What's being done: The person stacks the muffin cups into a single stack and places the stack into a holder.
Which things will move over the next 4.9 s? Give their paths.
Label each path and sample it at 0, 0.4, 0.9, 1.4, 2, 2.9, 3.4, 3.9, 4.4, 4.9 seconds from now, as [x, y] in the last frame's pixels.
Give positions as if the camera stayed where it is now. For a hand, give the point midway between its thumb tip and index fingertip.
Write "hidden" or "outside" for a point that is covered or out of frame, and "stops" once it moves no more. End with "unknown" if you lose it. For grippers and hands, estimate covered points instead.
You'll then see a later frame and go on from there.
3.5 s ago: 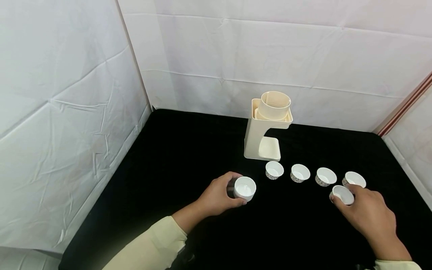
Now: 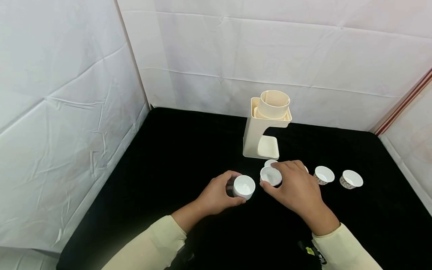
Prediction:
white patterned muffin cup: hidden [266, 176] [259, 176] [251, 179] [246, 182] [244, 186] stops

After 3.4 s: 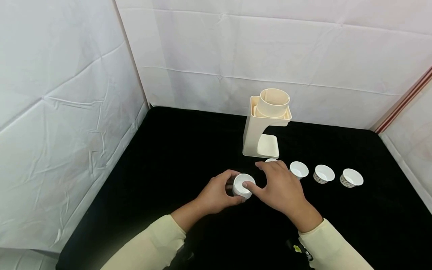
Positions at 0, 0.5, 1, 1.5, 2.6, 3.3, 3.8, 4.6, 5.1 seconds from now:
white patterned muffin cup: [271, 161] [271, 161] [271, 161] [271, 161] [272, 167] [273, 166] [273, 166] [269, 167] [266, 168]
right hand: [245, 172] [256, 166] [261, 164] [264, 162] [264, 165] [265, 164] [265, 163] [261, 164] [257, 166]

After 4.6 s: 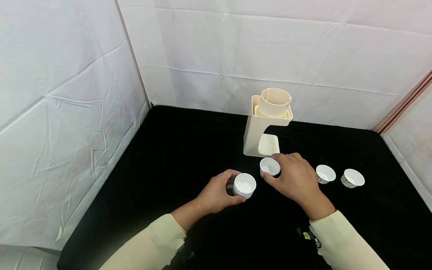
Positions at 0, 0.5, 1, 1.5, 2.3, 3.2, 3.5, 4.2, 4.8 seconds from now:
white patterned muffin cup: [269, 167] [266, 168] [262, 169] [255, 173] [247, 180] [244, 184] stops
right hand: [262, 164] [258, 165] [254, 167] [247, 171] [240, 177] [238, 180] [240, 179] [253, 173] [264, 169]

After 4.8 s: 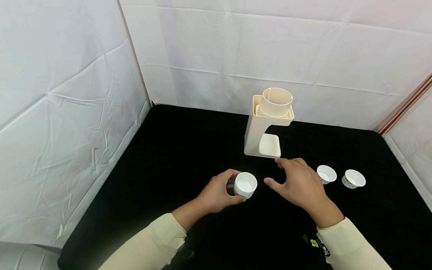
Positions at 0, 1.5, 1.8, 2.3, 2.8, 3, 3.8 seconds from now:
right hand: [265, 169] [284, 163] [287, 163] stops

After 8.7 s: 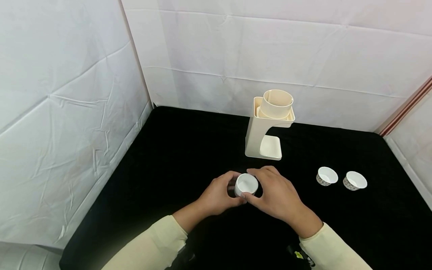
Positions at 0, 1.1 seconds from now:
right hand: [240, 181] [261, 171]

